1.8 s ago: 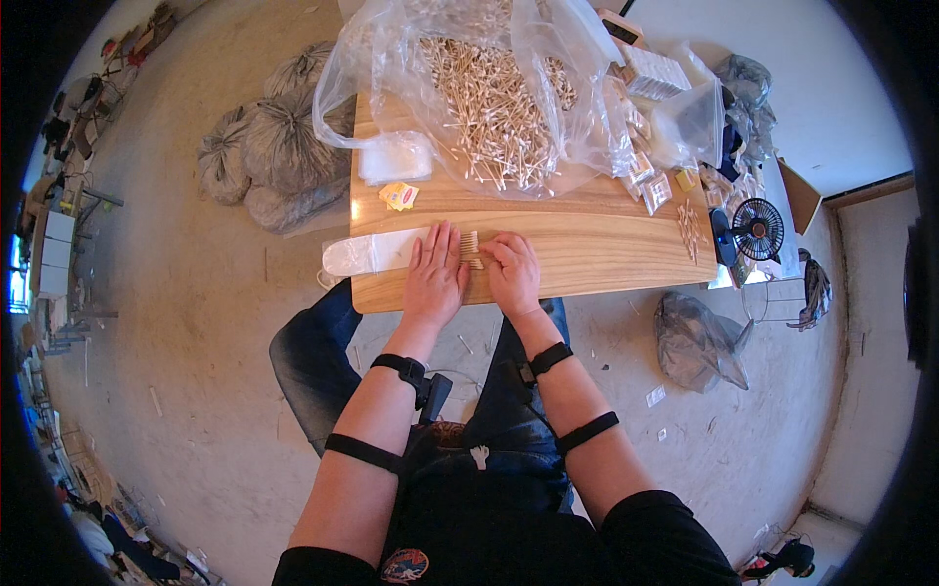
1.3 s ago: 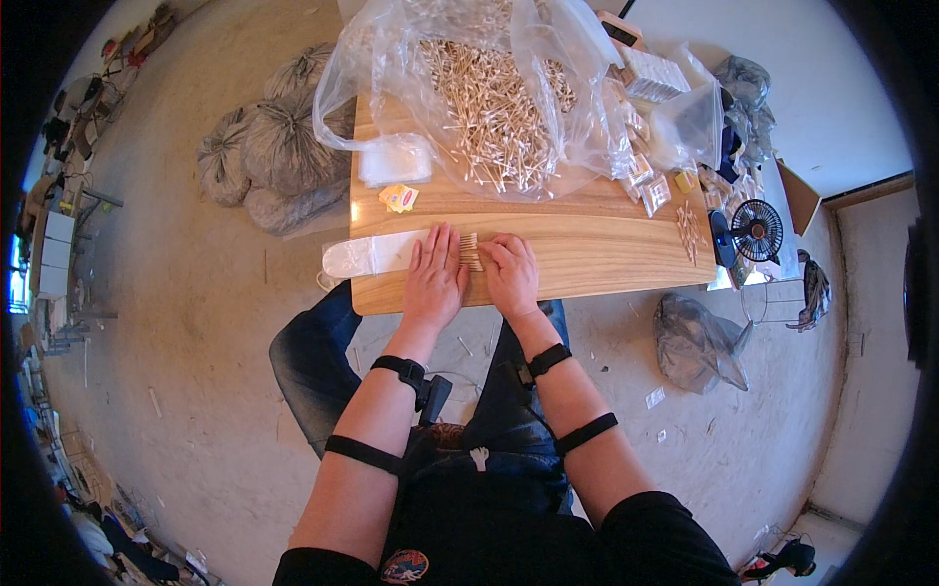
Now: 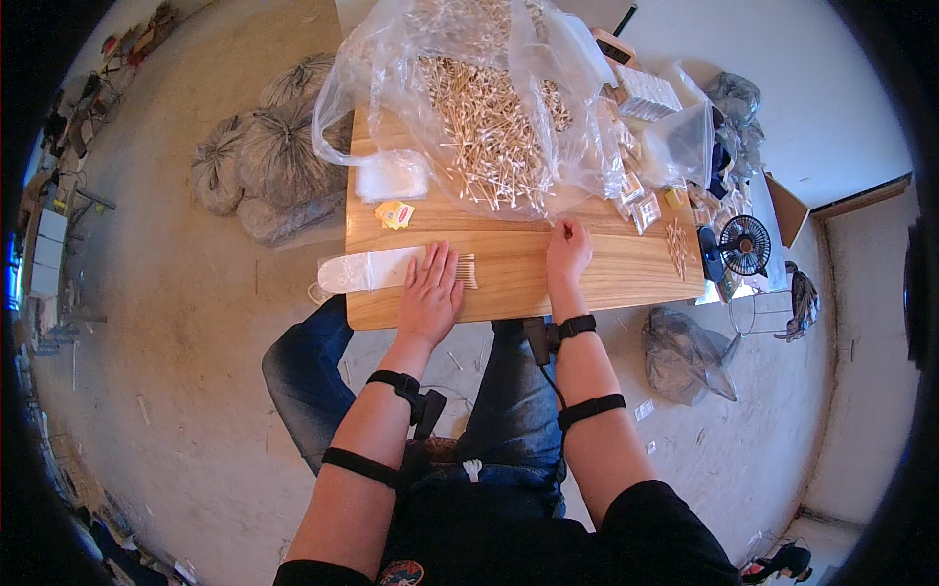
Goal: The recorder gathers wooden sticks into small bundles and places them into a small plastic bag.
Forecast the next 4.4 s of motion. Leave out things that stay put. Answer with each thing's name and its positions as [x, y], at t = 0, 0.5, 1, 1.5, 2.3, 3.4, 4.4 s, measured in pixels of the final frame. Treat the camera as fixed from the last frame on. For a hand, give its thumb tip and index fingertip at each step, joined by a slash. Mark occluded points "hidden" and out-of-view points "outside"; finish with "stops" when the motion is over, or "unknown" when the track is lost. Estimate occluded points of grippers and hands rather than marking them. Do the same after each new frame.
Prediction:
bundle of wooden cotton swabs: [462, 271] [462, 271] [464, 271] [460, 266] [391, 268] [364, 271] [365, 271]
left hand: [458, 285]/[452, 250] [458, 283]/[453, 252] [459, 282]/[454, 251] [459, 278]/[453, 246] [371, 277]/[362, 267] [344, 246]/[334, 253] [361, 253]/[337, 243]
right hand: [557, 221]/[558, 224] [503, 250]/[503, 249] [480, 253]/[469, 252] [465, 282]/[471, 250] [412, 281]/[412, 246] [375, 293]/[394, 245] [409, 222]/[426, 204]

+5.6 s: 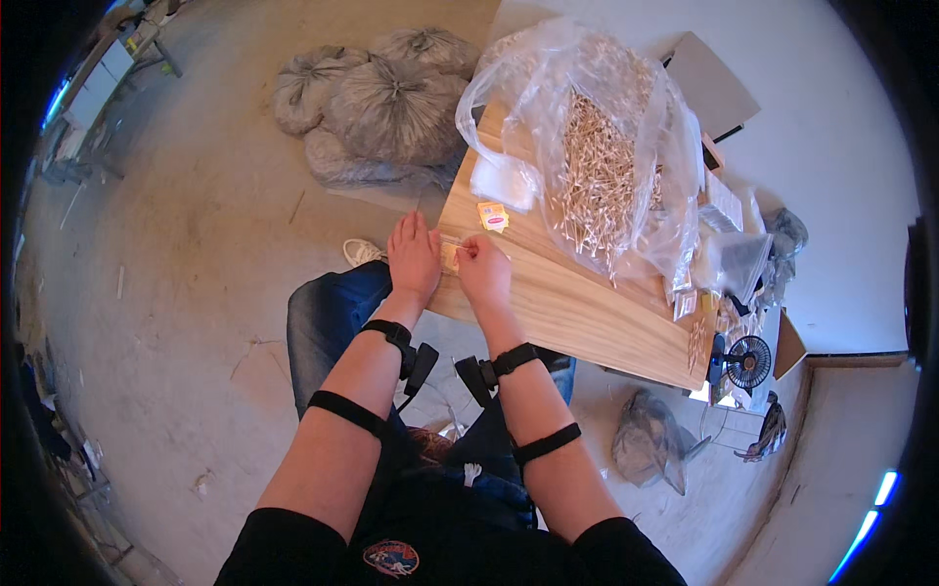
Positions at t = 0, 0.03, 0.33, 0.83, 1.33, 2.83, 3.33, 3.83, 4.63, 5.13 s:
bundle of wooden cotton swabs: hidden hidden hidden hidden [555, 274] [536, 287] [529, 289] [540, 299] stops
left hand: [436, 232]/[418, 213] [436, 232]/[418, 213] [433, 235]/[413, 214] [435, 233]/[419, 205] [521, 281]/[524, 250] [514, 290]/[517, 284] [512, 293]/[522, 257] [534, 309]/[546, 272] [526, 297]/[535, 269] [523, 295]/[527, 278]
right hand: [461, 250]/[467, 247] [460, 248]/[466, 245] [445, 243]/[453, 241] [596, 259]/[612, 254] [559, 288]/[564, 285] [554, 293]/[555, 292] [541, 291]/[543, 287] [565, 283]/[570, 280] [556, 277]/[558, 269] [565, 263]/[574, 264]

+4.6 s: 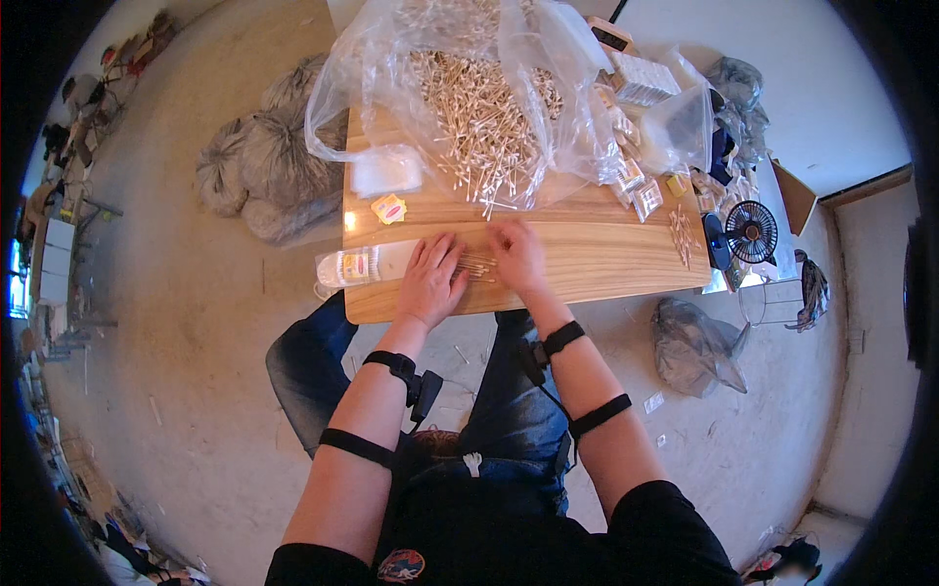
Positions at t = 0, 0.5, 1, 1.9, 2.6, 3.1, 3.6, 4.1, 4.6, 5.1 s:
left hand: [464, 273]/[460, 242] [461, 272]/[456, 254] [454, 262]/[441, 232] [458, 270]/[454, 247] [463, 273]/[460, 246] [470, 275]/[466, 242] [468, 272]/[459, 237] [469, 270]/[457, 231] [469, 278]/[457, 241] unknown
right hand: [490, 239]/[489, 230] [496, 220]/[506, 216] [484, 244]/[486, 240] [483, 205]/[499, 201] [497, 238]/[503, 237] [492, 205]/[500, 206] [494, 241]/[500, 238] [487, 245]/[481, 243] [479, 282]/[497, 239] [467, 279]/[471, 242]

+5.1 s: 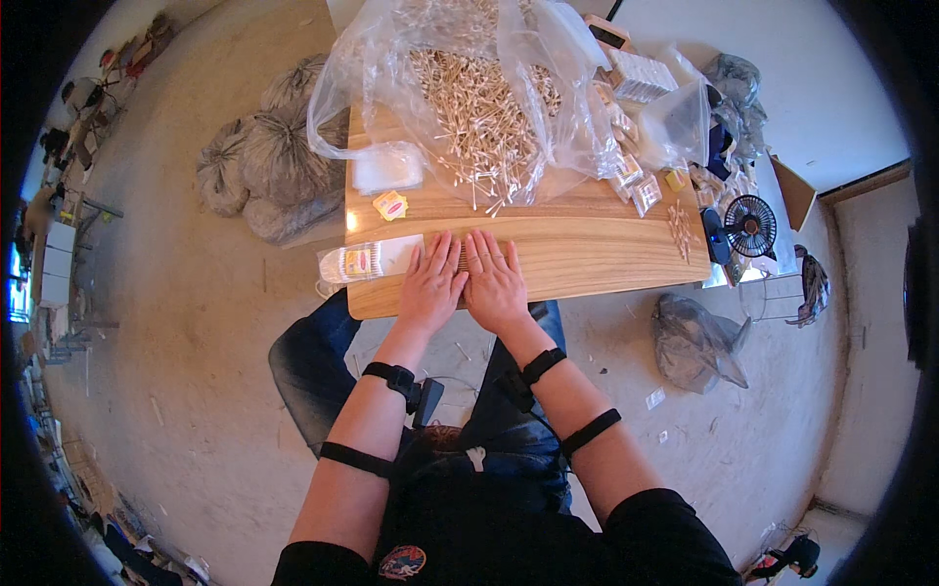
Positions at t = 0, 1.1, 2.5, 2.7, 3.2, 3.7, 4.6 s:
bundle of wooden cotton swabs: [464, 258] [463, 256] [388, 256] [381, 257] [372, 258] [362, 259] [362, 265]
right hand: [468, 274]/[471, 237] [472, 272]/[471, 236] [392, 271]/[394, 234] [399, 280]/[408, 235] [378, 288]/[392, 238] [370, 284]/[384, 236] [506, 227]/[506, 202]

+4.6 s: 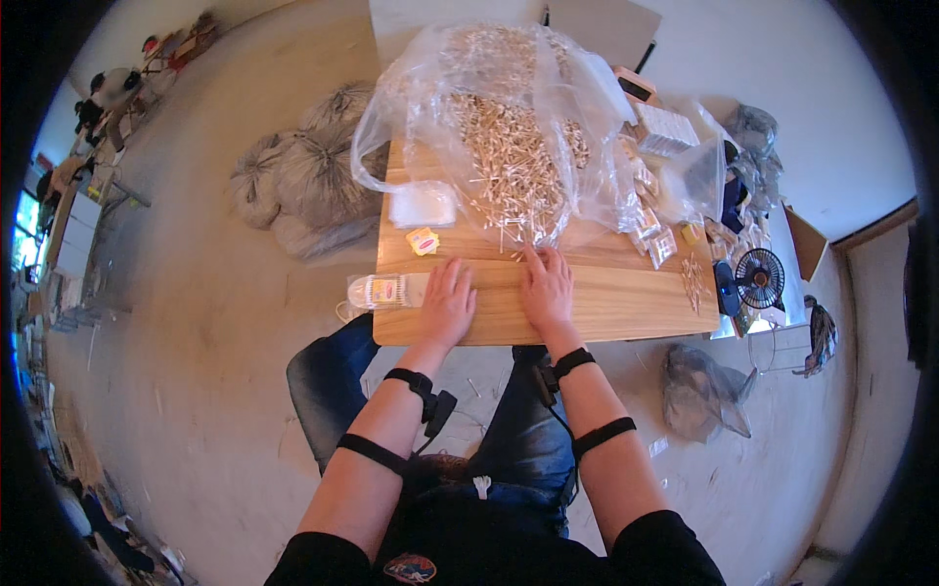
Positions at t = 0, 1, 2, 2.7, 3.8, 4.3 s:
left hand: [473, 291]/[468, 267] [489, 304]/[487, 279] [493, 304]/[495, 279] [496, 303]/[496, 282] [499, 304]/[495, 282] [495, 305]/[492, 273]
right hand: [529, 270]/[531, 246] [536, 280]/[539, 271] [512, 274]/[514, 265] [526, 262]/[523, 252] [531, 261]/[527, 248] [523, 273]/[522, 269]

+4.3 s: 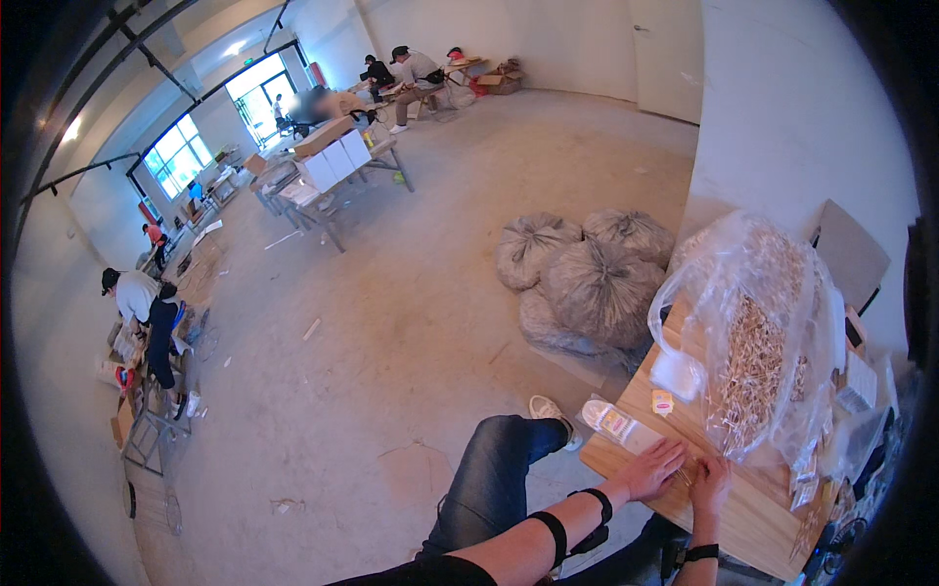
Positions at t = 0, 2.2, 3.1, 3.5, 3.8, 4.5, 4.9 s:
right hand: [702, 465]/[704, 462] [711, 481]/[715, 482] [712, 486]/[723, 481] [712, 488]/[715, 488] [698, 492]/[702, 490] [699, 455]/[719, 448] [709, 456]/[714, 456]

